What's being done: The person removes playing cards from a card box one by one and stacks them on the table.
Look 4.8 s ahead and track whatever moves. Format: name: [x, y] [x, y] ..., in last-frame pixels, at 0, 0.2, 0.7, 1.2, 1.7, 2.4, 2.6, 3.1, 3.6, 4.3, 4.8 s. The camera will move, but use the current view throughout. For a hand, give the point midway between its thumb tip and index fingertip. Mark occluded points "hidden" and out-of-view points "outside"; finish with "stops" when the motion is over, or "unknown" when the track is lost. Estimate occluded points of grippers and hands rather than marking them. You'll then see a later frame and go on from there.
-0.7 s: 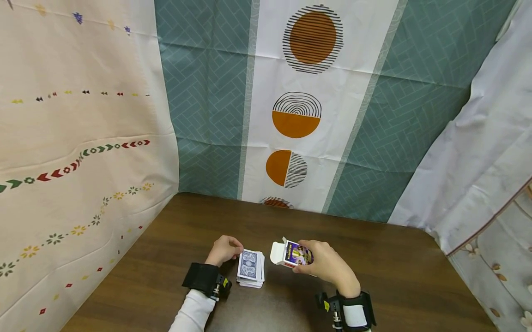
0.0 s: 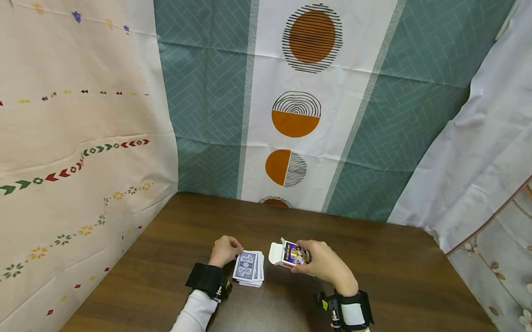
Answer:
blue-backed playing card: hidden hidden hidden hidden hidden hidden [278, 252] [272, 250] [276, 246] [277, 246] [261, 245]
left hand: [239, 251] [239, 250] [240, 251] [251, 242] [277, 261] [277, 262] [275, 259] [268, 254] [268, 251] [263, 248] [249, 235]

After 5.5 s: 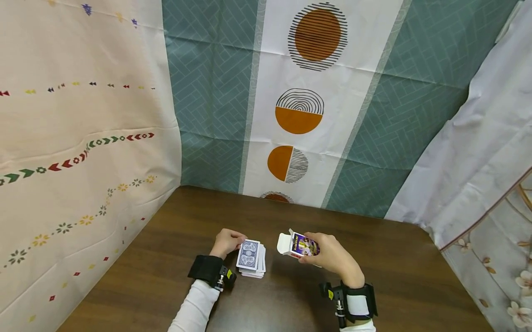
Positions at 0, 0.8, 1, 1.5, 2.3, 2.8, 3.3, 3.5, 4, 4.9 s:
purple card box: [304, 245] [302, 246] [302, 247] [301, 247] [296, 252] [302, 249] [301, 249] [301, 248] [299, 250] [295, 252]
blue-backed playing card: hidden hidden hidden hidden hidden [275, 243] [245, 249] [245, 255] [250, 255] [253, 261]
left hand: [242, 240] [241, 241] [241, 242] [249, 239] [279, 254] [263, 244] [241, 238] [242, 242] [244, 238] [278, 255]

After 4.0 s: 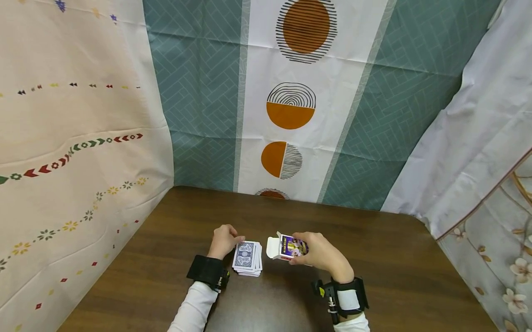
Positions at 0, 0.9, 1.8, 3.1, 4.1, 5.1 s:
blue-backed playing card: hidden hidden [253, 238] [247, 264] [247, 264] hidden
blue-backed playing card: hidden hidden hidden hidden [244, 248] [246, 263]
left hand: [239, 237] [273, 253] [240, 234] [274, 252] [234, 238] [241, 236]

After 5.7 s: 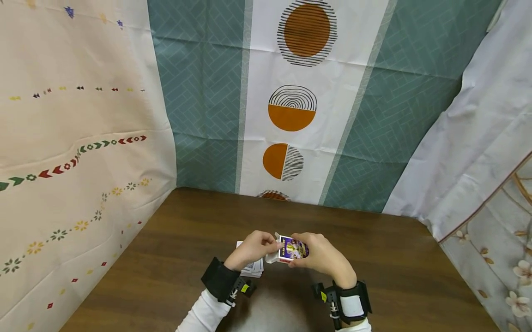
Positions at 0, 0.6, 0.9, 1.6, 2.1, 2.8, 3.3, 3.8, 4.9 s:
blue-backed playing card: hidden hidden [271, 240] [246, 255] [244, 257] [248, 265] [248, 265] [248, 265] hidden
blue-backed playing card: hidden hidden hidden hidden hidden hidden [276, 246] [277, 243] [248, 256]
left hand: [278, 249] [275, 254] [259, 242] [238, 244] [241, 242] [276, 252] [275, 249] [271, 244] [243, 242]

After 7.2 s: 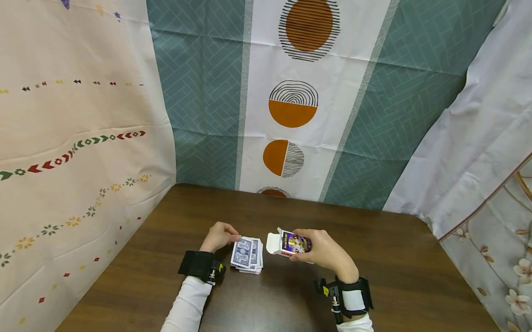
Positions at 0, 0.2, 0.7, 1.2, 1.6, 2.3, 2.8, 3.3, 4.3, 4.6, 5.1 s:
blue-backed playing card: hidden hidden hidden hidden [271, 242] [245, 238] [246, 250] [248, 255] stops
blue-backed playing card: hidden hidden hidden hidden hidden hidden hidden hidden [274, 238] [266, 234] [245, 239]
left hand: [236, 238] [238, 238] [252, 237] [271, 248] [267, 242] [238, 228] [240, 238] [246, 232] [265, 242] [252, 232] [235, 229]

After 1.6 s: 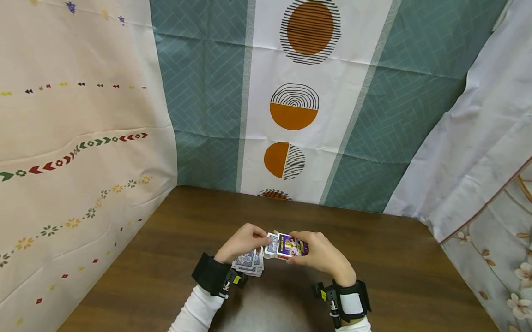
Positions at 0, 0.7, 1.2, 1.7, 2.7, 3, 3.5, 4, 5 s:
blue-backed playing card: [272, 243] [246, 240] [247, 252] [249, 256] [249, 256] [249, 256] [249, 256] hidden hidden
blue-backed playing card: hidden hidden hidden hidden [275, 240] [267, 235] [246, 241] [246, 253] [249, 263]
left hand: [268, 244] [239, 230] [240, 240] [246, 234] [266, 244] [253, 234] [236, 231] [242, 240] [276, 248]

